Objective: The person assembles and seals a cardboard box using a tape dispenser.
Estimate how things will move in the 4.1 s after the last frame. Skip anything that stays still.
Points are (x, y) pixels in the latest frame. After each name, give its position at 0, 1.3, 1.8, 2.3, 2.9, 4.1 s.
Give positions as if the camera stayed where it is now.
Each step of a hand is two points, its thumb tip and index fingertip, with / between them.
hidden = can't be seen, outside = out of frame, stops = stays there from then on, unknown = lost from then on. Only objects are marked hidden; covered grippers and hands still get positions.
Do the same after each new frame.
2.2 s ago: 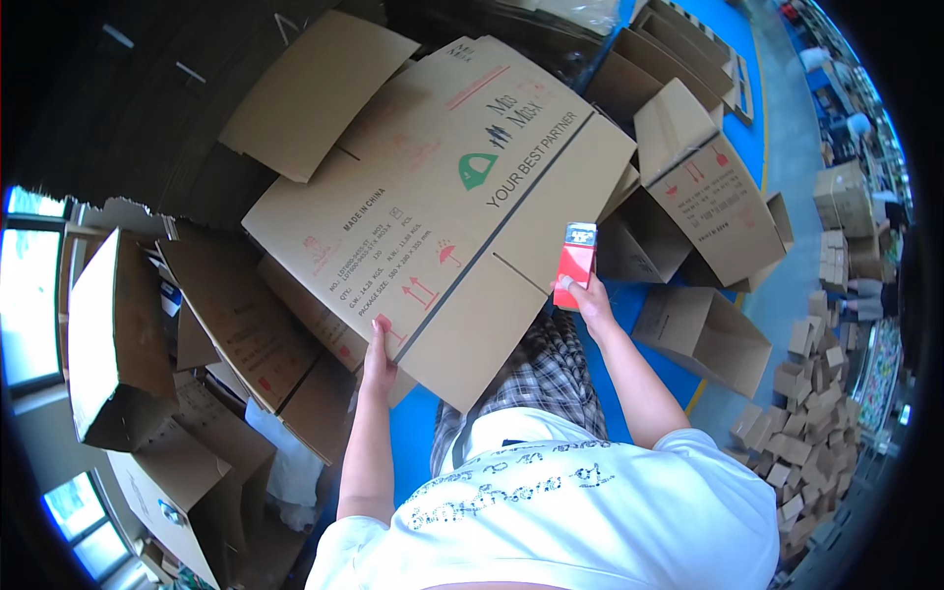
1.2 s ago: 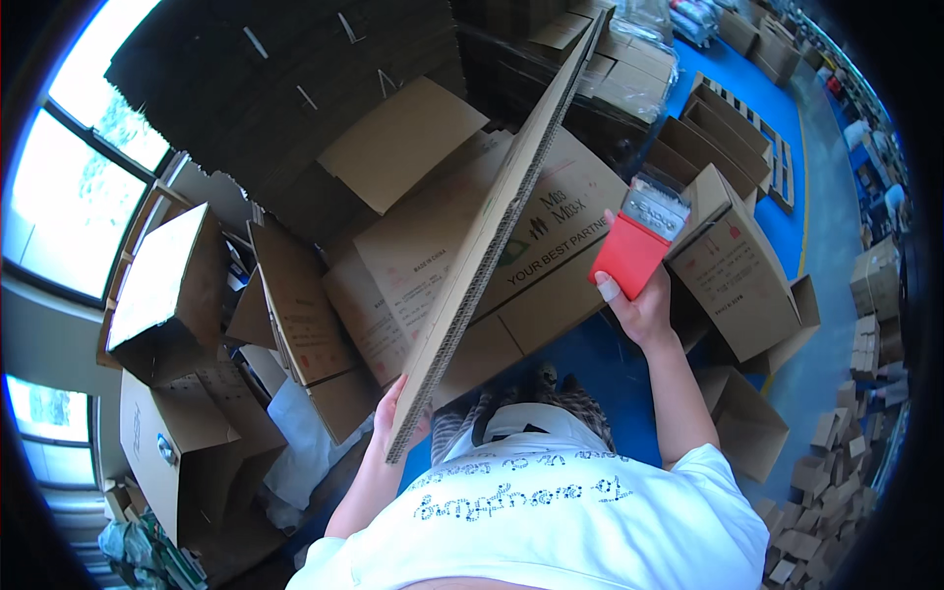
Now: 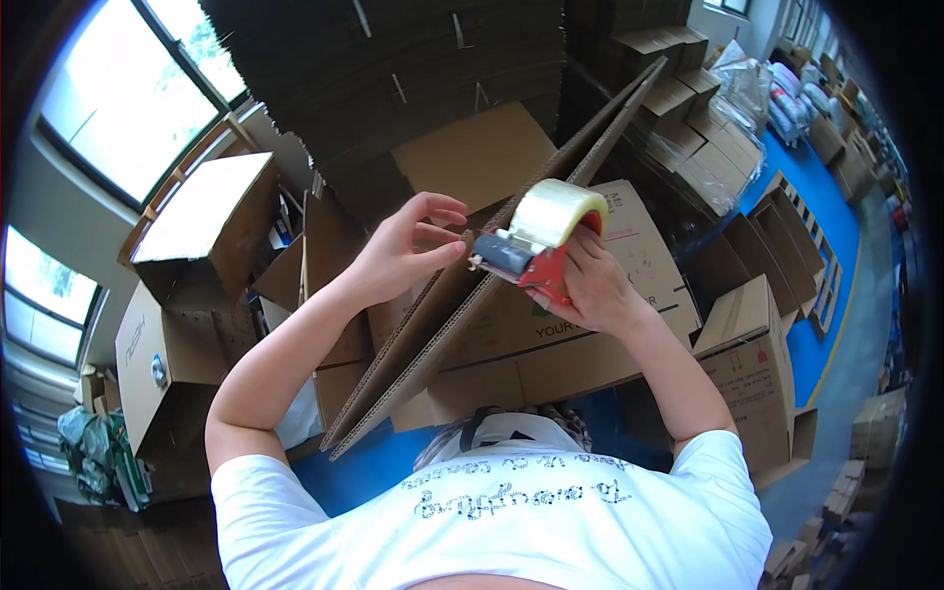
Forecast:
large printed cardboard box: (479, 288) (499, 245) (510, 250) (517, 259) (478, 300) (605, 283)
red tape dispenser with clear tape: (543, 243) (674, 369) (700, 383) (736, 405) (746, 392) (581, 387)
left hand: (459, 249)/(462, 214) (358, 144)/(372, 137) (357, 134)/(370, 130) (361, 139)/(365, 131) (370, 336)/(382, 358) (551, 373)/(552, 369)
right hand: (539, 290)/(545, 243) (659, 434)/(668, 390) (672, 448)/(691, 391) (688, 450)/(727, 401) (706, 436)/(731, 375) (567, 468)/(592, 401)

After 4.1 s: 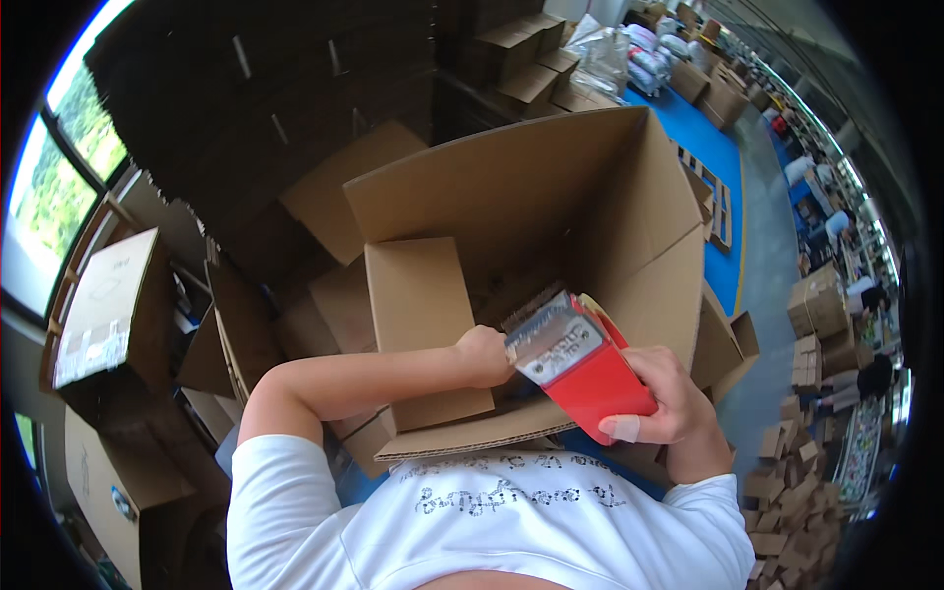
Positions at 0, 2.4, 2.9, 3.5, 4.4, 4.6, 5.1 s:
large printed cardboard box: (531, 273) (495, 238) (495, 263) (477, 242) (535, 215) (540, 200) (568, 190)
red tape dispenser with clear tape: (581, 366) (683, 262) (650, 169) (628, 158) (744, 230) (724, 209) (646, 147)
left hand: (507, 369)/(505, 366) (552, 204)/(562, 178) (529, 152)/(543, 150) (420, 282)/(428, 244) (457, 206)/(468, 212) (585, 250)/(607, 224) (528, 251)/(491, 254)
right hand: (601, 435)/(592, 374) (666, 283)/(662, 268) (613, 166)/(630, 175) (592, 161)/(612, 168) (704, 211)/(723, 203) (689, 200)/(711, 193) (623, 166)/(643, 165)

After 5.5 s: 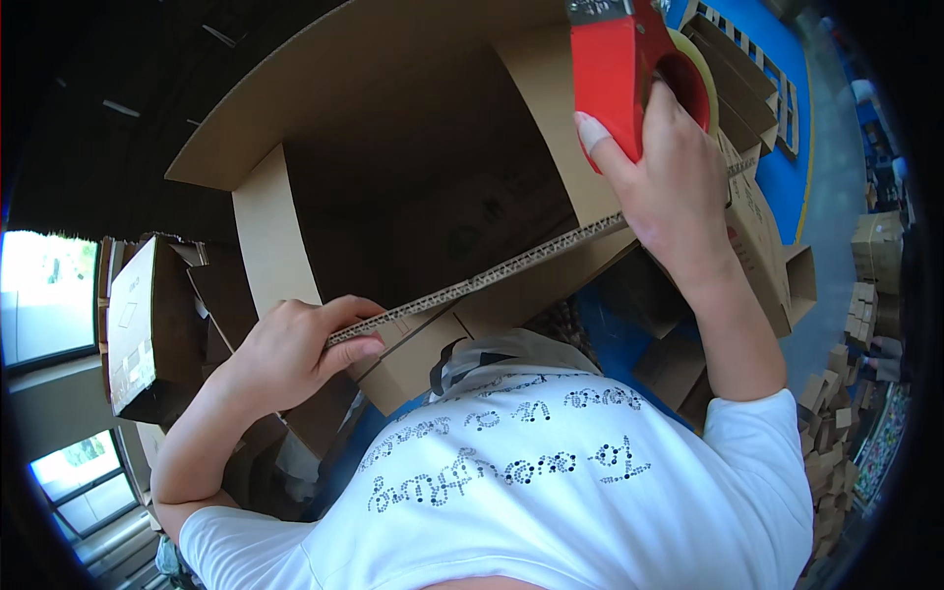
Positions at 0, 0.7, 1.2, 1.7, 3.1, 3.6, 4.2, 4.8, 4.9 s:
large printed cardboard box: (435, 199) (430, 227) (433, 229) (441, 238) (447, 236) (421, 239) (380, 273) stops
red tape dispenser with clear tape: (637, 74) (676, 96) (753, 98) (591, 117) (579, 53) (514, 44) (428, 199) stops
left hand: (381, 338)/(366, 304) (408, 365)/(395, 347) (409, 275)/(379, 239) (432, 234)/(427, 216) (422, 256)/(388, 202) (365, 237)/(374, 216) (333, 219)/(363, 215) (352, 227)/(375, 218) (352, 223)/(370, 220)
right hand: (594, 113)/(640, 108) (635, 137)/(676, 127) (685, 74)/(717, 65) (571, 159)/(594, 123) (561, 80)/(580, 58) (510, 100)/(519, 60) (426, 166)/(455, 188) (418, 172)/(451, 190) (412, 151)/(435, 166)

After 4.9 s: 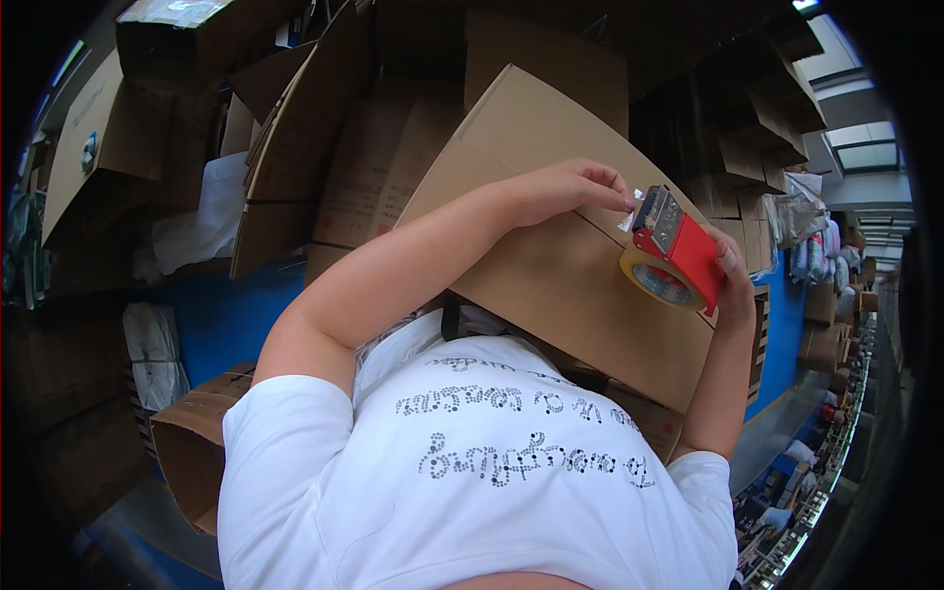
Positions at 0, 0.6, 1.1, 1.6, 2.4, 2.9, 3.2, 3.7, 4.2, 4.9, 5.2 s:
large printed cardboard box: (568, 236) (571, 238) (575, 240) (567, 208) (532, 203) (522, 207) (518, 200) (490, 192) (506, 191) (505, 203) (503, 200)
red tape dispenser with clear tape: (671, 254) (667, 245) (667, 177) (599, 78) (586, 113) (637, 139) (641, 151) (607, 150) (601, 191) (616, 183) (616, 178)
left hand: (632, 205)/(625, 212) (617, 188)/(616, 195) (597, 115)/(598, 126) (521, 72)/(531, 80) (462, 95)/(465, 107) (455, 122)/(454, 132) (449, 121)/(452, 130) (447, 121)/(449, 132) (434, 109)/(435, 122) (443, 122)/(444, 132) (444, 122)/(446, 133)
right hand: (721, 248)/(685, 247) (713, 300)/(694, 241) (737, 200)/(700, 174) (655, 36)/(634, 44) (653, 67)/(622, 83) (721, 100)/(691, 107) (732, 101)/(693, 122) (693, 110)/(641, 133) (685, 159)/(627, 174) (696, 176)/(658, 166) (697, 168)/(661, 166)

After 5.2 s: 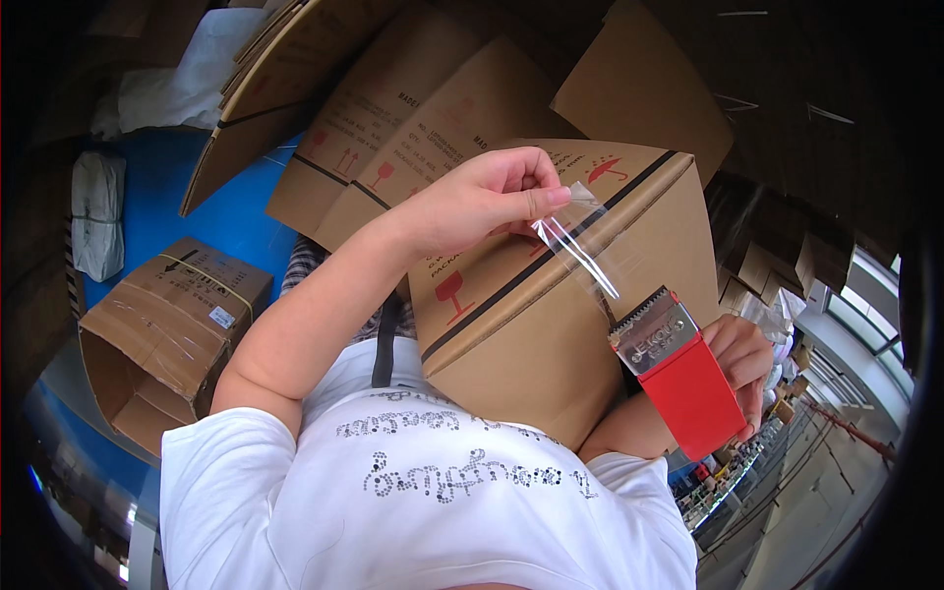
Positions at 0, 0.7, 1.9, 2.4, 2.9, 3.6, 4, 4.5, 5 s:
large printed cardboard box: (558, 295) (552, 292) (599, 338) (614, 346) (600, 334) (615, 366) (604, 358) (589, 349) (580, 349)
red tape dispenser with clear tape: (679, 375) (688, 373) (669, 349) (652, 367) (686, 392) (663, 482) (669, 479) (657, 456) (653, 455)
left hand: (565, 194)/(553, 203) (560, 191)/(551, 201) (611, 153)/(623, 159) (644, 257)/(677, 244) (653, 254)/(678, 262) (667, 261)/(671, 256) (661, 252)/(665, 239) (655, 241)/(660, 232) (658, 240)/(663, 233)
right hand: (737, 446)/(719, 408) (757, 447)/(728, 403) (748, 420)/(715, 376) (692, 374)/(663, 338) (730, 401)/(692, 391) (696, 503)/(695, 486) (693, 496)/(703, 483) (692, 473)/(676, 461) (684, 469)/(664, 464)

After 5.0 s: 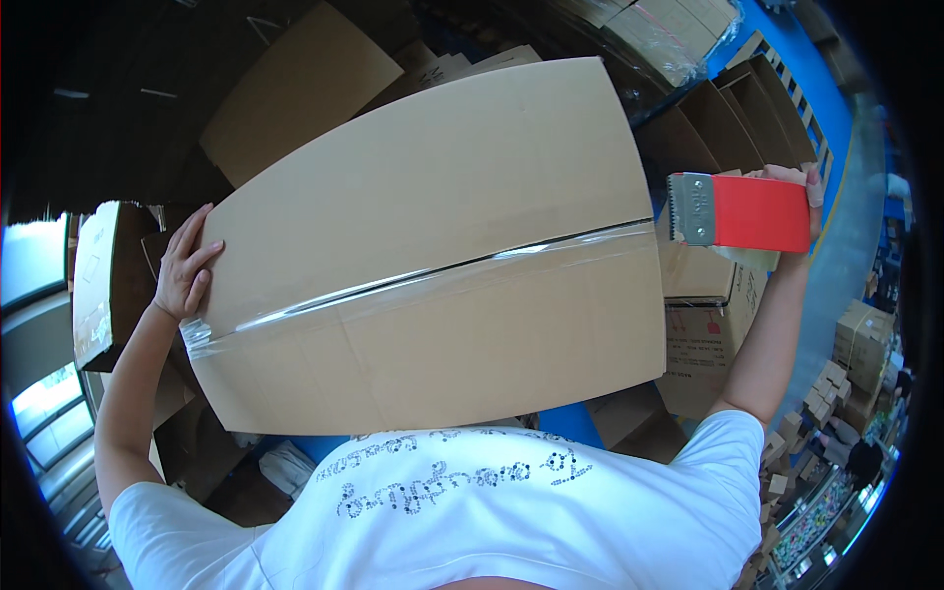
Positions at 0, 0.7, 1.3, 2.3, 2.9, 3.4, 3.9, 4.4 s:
large printed cardboard box: (443, 265) (409, 272) (449, 259) (442, 253) (421, 272) (385, 288) (422, 250) (504, 227)
red tape dispenser with clear tape: (740, 214) (861, 257) (775, 231) (760, 186) (763, 184) (754, 183) (748, 189) (726, 190)
left hand: (205, 272)/(223, 242) (215, 259)/(238, 227) (208, 269)/(227, 236) (212, 283)/(232, 252) (217, 277)/(240, 242) (265, 339)/(214, 308) (399, 352)/(335, 257) (642, 221)/(664, 146)

